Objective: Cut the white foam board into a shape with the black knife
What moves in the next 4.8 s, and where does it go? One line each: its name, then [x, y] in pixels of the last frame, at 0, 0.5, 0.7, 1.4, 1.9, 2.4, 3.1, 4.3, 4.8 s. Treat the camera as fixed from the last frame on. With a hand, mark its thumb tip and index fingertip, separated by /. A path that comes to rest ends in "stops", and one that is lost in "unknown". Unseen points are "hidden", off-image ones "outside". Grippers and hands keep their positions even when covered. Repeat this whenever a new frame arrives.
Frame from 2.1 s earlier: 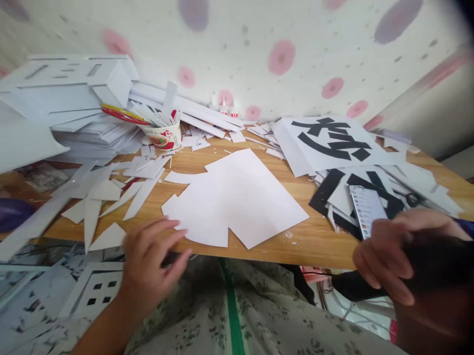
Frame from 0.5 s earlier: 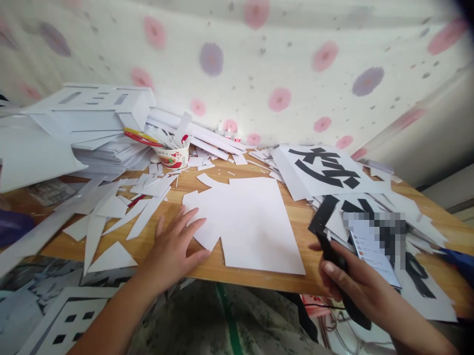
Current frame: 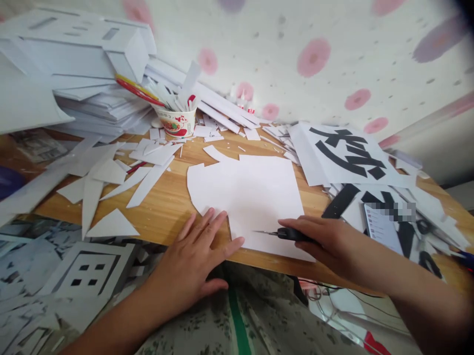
black utility knife: [298, 235] [261, 228] [260, 230] [256, 230] [265, 228] [276, 224] [290, 220] [326, 219] [339, 224]
left hand: [225, 278]/[242, 239] [222, 270]/[242, 243] [221, 266]/[242, 243] [212, 253]/[241, 242] [206, 252]/[240, 241] [201, 253]/[238, 242] [195, 254]/[237, 241] [197, 251]/[236, 242] [198, 251]/[236, 242]
right hand: [297, 241]/[277, 224] [274, 226]/[272, 226] [274, 228]/[270, 229] [276, 231]/[270, 235] [281, 228]/[275, 230] [289, 224]/[285, 228] [297, 219]/[296, 222] [340, 220]/[333, 225] [353, 229]/[347, 232]

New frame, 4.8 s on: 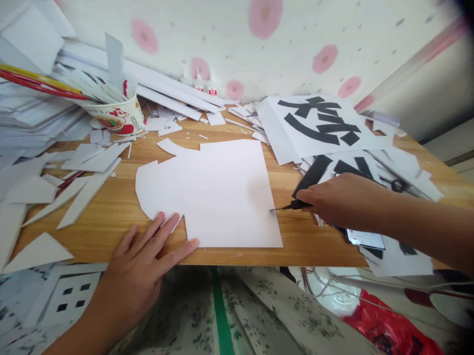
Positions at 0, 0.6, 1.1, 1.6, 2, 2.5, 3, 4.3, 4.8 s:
large white foam board: [212, 191] [212, 191] [212, 191] [212, 193] [209, 200] [211, 206] [208, 206] [212, 202] [206, 202]
black utility knife: [301, 204] [310, 200] [320, 210] [320, 210] [320, 210] [320, 210] [320, 210] [303, 192] [311, 201]
left hand: [154, 262]/[195, 243] [164, 266]/[191, 245] [178, 275]/[193, 251] [157, 274]/[159, 254] [189, 267]/[188, 238] [192, 279]/[197, 249] [192, 279]/[201, 245] [188, 269]/[199, 247] [171, 277]/[199, 259]
right hand: [320, 206]/[314, 209] [317, 201]/[306, 186] [274, 237]/[271, 225] [283, 228]/[285, 199] [277, 258]/[279, 215] [271, 264]/[278, 217] [269, 261]/[276, 220] [300, 202]/[297, 186] [304, 207]/[291, 188]

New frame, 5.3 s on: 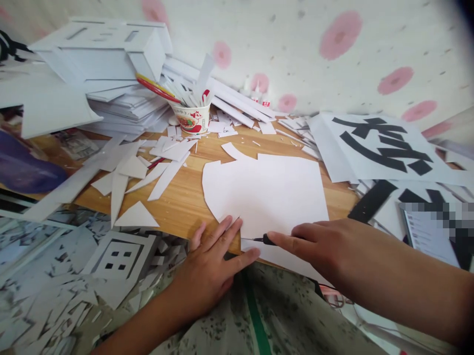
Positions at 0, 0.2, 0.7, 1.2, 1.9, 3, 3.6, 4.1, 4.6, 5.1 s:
black utility knife: [309, 235] [276, 241] [275, 243] [274, 245] [276, 241] [307, 231] [327, 234] [359, 263] [402, 303] [416, 318]
wide curved foam strip: hidden hidden hidden hidden hidden hidden hidden [287, 251] [290, 253] [296, 272]
left hand: [232, 262]/[258, 252] [231, 262]/[257, 251] [229, 264]/[257, 253] [229, 262]/[257, 251] [230, 262]/[257, 251] [228, 256]/[253, 252] [220, 254]/[252, 251] [232, 258]/[255, 253] [256, 260]/[269, 258] [269, 263]/[280, 257]

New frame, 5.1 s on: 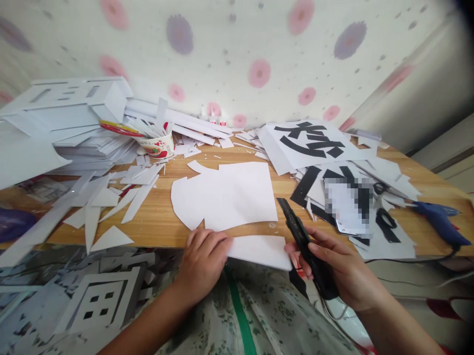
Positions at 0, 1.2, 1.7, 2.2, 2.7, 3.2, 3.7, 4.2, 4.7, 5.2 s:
black utility knife: [307, 248] [300, 231] [312, 230] [298, 240] [285, 229] [284, 230] [283, 230] [283, 238] [284, 248] [286, 256]
wide curved foam strip: [253, 250] [141, 198] stops
left hand: [227, 247]/[234, 240] [196, 227]/[192, 212] [200, 239]/[204, 233] [249, 249]/[250, 227] [239, 232]/[245, 221] [238, 232]/[244, 221] [238, 231]/[246, 221] [234, 238]/[245, 222] stops
right hand: [308, 242]/[296, 226] [277, 220]/[286, 207] [284, 216]/[295, 210] [269, 223]/[264, 208] [265, 223]/[256, 209] [262, 225]/[255, 209] [258, 221]/[248, 210] [259, 225]/[250, 213] [261, 231]/[251, 217] [265, 238]/[255, 223]

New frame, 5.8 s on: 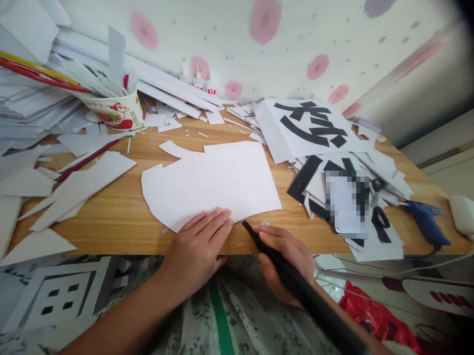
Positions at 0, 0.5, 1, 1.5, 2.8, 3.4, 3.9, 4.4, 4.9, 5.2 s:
black utility knife: [298, 284] [339, 219] [320, 249] [269, 201] [255, 209] [267, 222] [290, 237] [320, 263] [315, 219] [301, 220]
left hand: [221, 244]/[233, 223] [210, 232]/[210, 214] [178, 236]/[185, 215] [158, 210]/[170, 200] [196, 225]/[202, 206] [180, 218]/[199, 205] [190, 216]/[198, 205] [191, 216]/[198, 203] [179, 215]/[177, 202] [172, 206]/[171, 199]
right hand: [268, 255]/[262, 239] [302, 207]/[302, 211] [294, 239]/[276, 246] [232, 204]/[227, 197] [220, 210]/[208, 205] [232, 218]/[217, 214] [252, 229]/[238, 223] [282, 248]/[269, 242] [295, 210]/[294, 216] [280, 209]/[281, 210]

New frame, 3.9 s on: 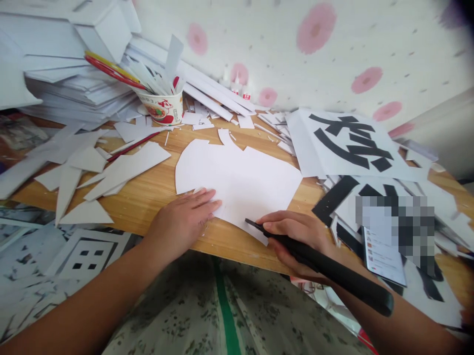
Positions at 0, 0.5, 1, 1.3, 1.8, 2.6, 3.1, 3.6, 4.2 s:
large white foam board: [237, 184] [237, 184] [237, 184] [232, 183] [220, 184] [248, 175] [246, 179] [245, 179] [267, 169]
black utility knife: [318, 262] [352, 301] [350, 248] [332, 245] [311, 249] [327, 273] [321, 279] [324, 276] [341, 265]
narrow tapered foam sliver: hidden hidden hidden hidden [214, 222] [202, 232] [195, 229] [185, 225] [152, 186]
left hand: [211, 214]/[219, 204] [213, 213]/[219, 202] [201, 210]/[201, 197] [197, 200]/[196, 193] [172, 194]/[174, 194] [195, 235]/[200, 215] [191, 224]/[195, 195] [184, 217]/[189, 207] [147, 163]/[135, 133]
right hand: [274, 241]/[262, 233] [303, 271]/[293, 261] [327, 232]/[323, 239] [310, 228]/[308, 228] [284, 240]/[270, 222] [286, 258]/[288, 236] [289, 263]/[290, 241] [287, 261]/[292, 241] [300, 246]/[302, 233]

